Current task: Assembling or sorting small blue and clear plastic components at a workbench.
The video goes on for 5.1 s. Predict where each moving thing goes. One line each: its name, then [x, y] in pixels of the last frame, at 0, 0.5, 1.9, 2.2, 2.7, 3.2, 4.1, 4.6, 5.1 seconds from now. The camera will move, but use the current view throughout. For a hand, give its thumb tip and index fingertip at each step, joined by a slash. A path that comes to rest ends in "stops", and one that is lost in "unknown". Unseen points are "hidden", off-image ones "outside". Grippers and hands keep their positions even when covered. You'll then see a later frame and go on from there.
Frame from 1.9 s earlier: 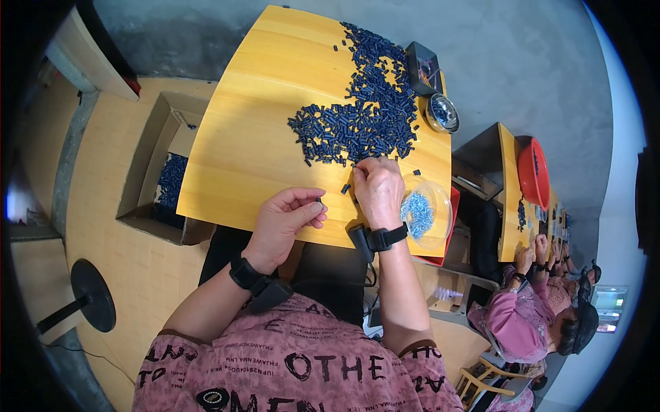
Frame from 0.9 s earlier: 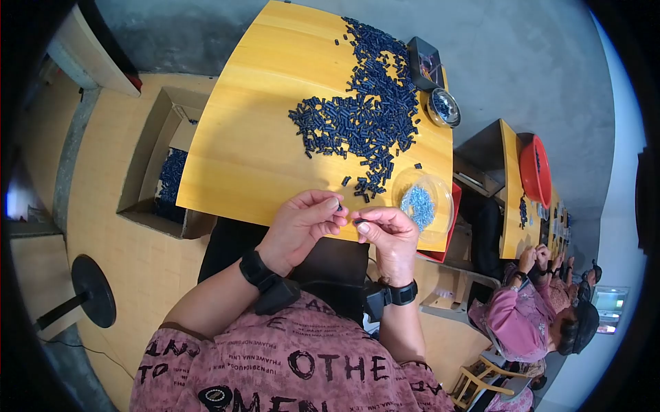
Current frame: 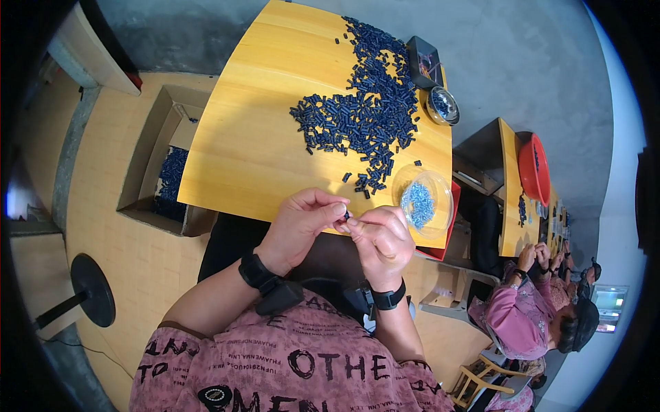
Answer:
dark blue plastic housing: [346, 214] [342, 209] [342, 201] [343, 204] hidden hidden hidden hidden hidden
left hand: [338, 207]/[344, 202] [335, 206]/[343, 201] [334, 201]/[340, 194] [334, 204]/[340, 202] [323, 194]/[325, 183] [318, 200]/[324, 191] [307, 194]/[311, 189] [156, 167]/[155, 159] [337, 176]/[335, 169]
right hand: [347, 227]/[354, 222] [346, 223]/[354, 214] [349, 214]/[355, 207] [349, 214]/[355, 211] [333, 205]/[336, 198] [328, 196]/[330, 195] [322, 195]/[325, 197] [403, 214]/[405, 212] [427, 211]/[430, 205]

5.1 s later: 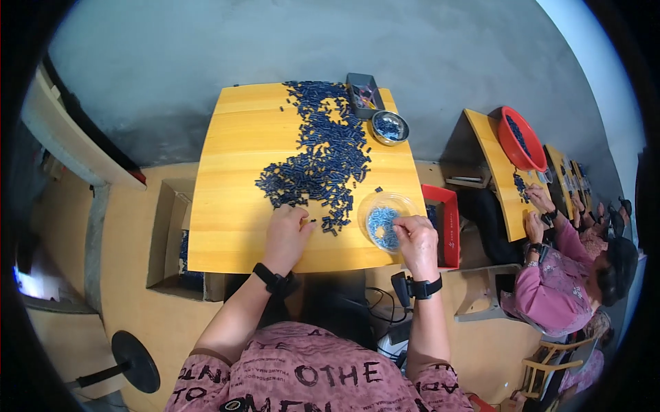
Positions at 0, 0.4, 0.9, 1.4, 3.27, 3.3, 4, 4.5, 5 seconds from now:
dark blue plastic housing: hidden hidden [290, 235] [295, 239] [308, 259] [309, 259] [305, 253] [301, 254] [288, 240]
left hand: [308, 225]/[305, 219] [309, 225]/[305, 223] [286, 237]/[286, 233] [290, 241]/[291, 237] [302, 260]/[306, 255] [302, 260]/[306, 256] [298, 253]/[301, 248] [296, 254]/[299, 251] [281, 240]/[282, 236]
right hand: [398, 229]/[399, 223] [393, 233]/[391, 231] [384, 230]/[383, 228] [384, 228]/[384, 224] [316, 265]/[317, 254] [316, 266]/[315, 255] [314, 261]/[311, 252] [307, 257]/[304, 254] [317, 204]/[313, 198]

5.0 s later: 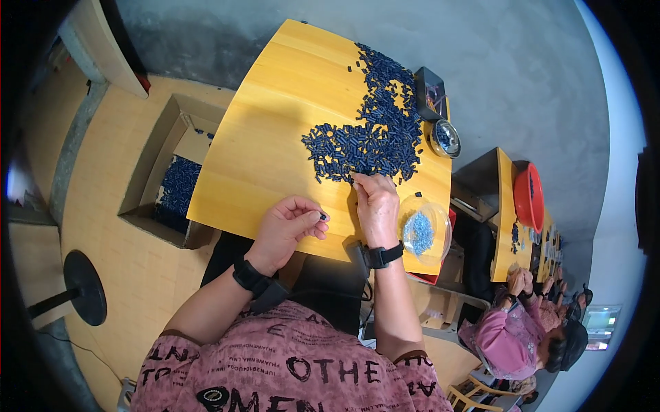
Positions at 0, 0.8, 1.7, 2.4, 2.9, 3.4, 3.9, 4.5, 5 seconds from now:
dark blue plastic housing: [323, 216] [327, 217] [363, 251] [360, 256] [353, 255] [360, 245] [360, 243] [358, 245] [354, 233]
dark blue plastic cap: hidden [352, 221] [369, 261] [362, 262] [362, 257] [362, 253] [364, 250] [360, 251] [354, 239]
left hand: [315, 214]/[317, 209] [318, 215]/[322, 209] [353, 247]/[359, 241] [353, 254]/[357, 251] [346, 252]/[352, 249] [350, 241]/[354, 233] [352, 245]/[354, 240] [352, 244]/[353, 243] [347, 235]/[352, 230]
right hand: [360, 186]/[358, 179] [355, 227]/[359, 220] [364, 267]/[377, 265] [360, 267]/[370, 266] [347, 266]/[362, 264] [355, 256]/[373, 258] [355, 254]/[373, 257] [353, 254]/[365, 257] [347, 243]/[358, 247]

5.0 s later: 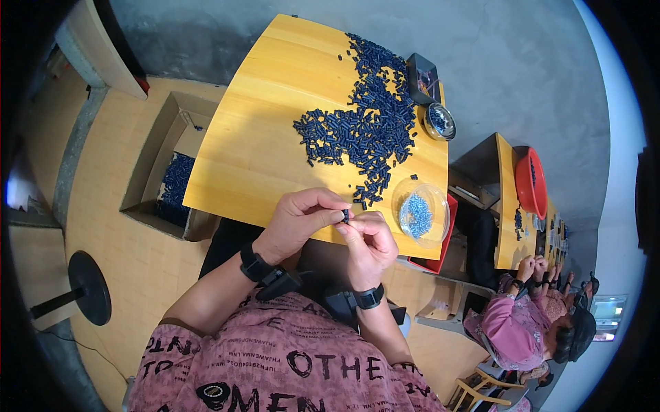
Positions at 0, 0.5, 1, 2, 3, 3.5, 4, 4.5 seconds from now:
dark blue plastic housing: [345, 213] [323, 197] hidden hidden hidden hidden hidden hidden
left hand: [339, 215]/[344, 210] [324, 202]/[326, 191] [322, 203]/[329, 193] [276, 189]/[278, 183] [344, 189]/[345, 185] [282, 129]/[281, 127] [344, 177]/[347, 172] [356, 184]/[358, 179]
right hand: [340, 224]/[351, 227] [325, 209]/[333, 207] [328, 201]/[330, 201] [330, 211]/[331, 214] [424, 229]/[428, 224] [408, 222]/[409, 222] [403, 215]/[405, 214] [413, 217]/[414, 214]

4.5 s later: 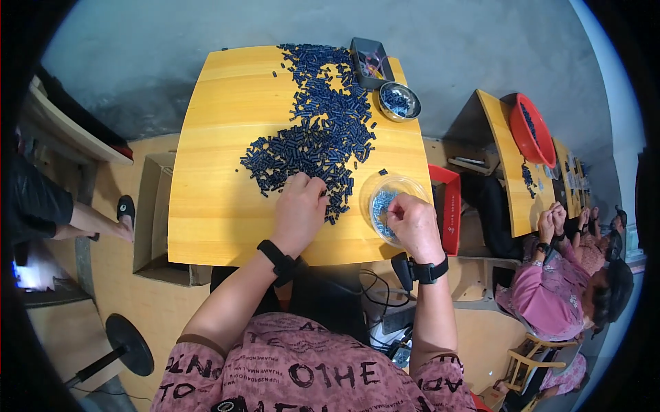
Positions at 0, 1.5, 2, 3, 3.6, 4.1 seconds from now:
left hand: [321, 199]/[321, 194] [293, 256]/[299, 245] [291, 254]/[300, 245] [297, 257]/[303, 255] [297, 252]/[303, 252] [295, 251]/[300, 248]
right hand: [394, 215]/[393, 213] [318, 260]/[317, 246] [317, 259]/[317, 248] [319, 261]/[317, 258] [308, 265]/[313, 257] [313, 261]/[310, 251]

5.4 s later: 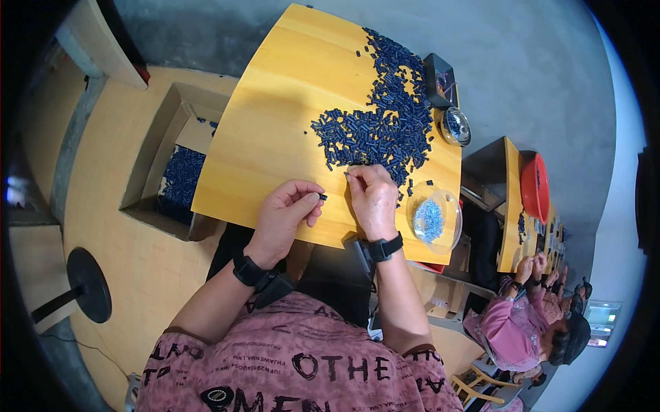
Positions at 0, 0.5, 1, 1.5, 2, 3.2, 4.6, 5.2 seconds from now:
dark blue plastic housing: [322, 197] [348, 219] [358, 235] [361, 246] [363, 240] [345, 197] hidden hidden
dark blue plastic cap: [348, 175] [360, 227] [365, 241] [364, 244] [364, 247] hidden hidden hidden
left hand: [314, 195]/[320, 191] [338, 215]/[344, 209] [350, 230]/[357, 226] [356, 241]/[361, 241] [356, 239]/[366, 233] [343, 197]/[347, 188] [213, 168]/[213, 160] [367, 189]/[375, 182]
right hand: [356, 176]/[356, 174] [364, 236]/[368, 228] [370, 248]/[372, 243] [366, 253]/[370, 252] [364, 252]/[377, 248] [349, 203]/[351, 199] [363, 229]/[364, 228] [440, 238]/[443, 235]

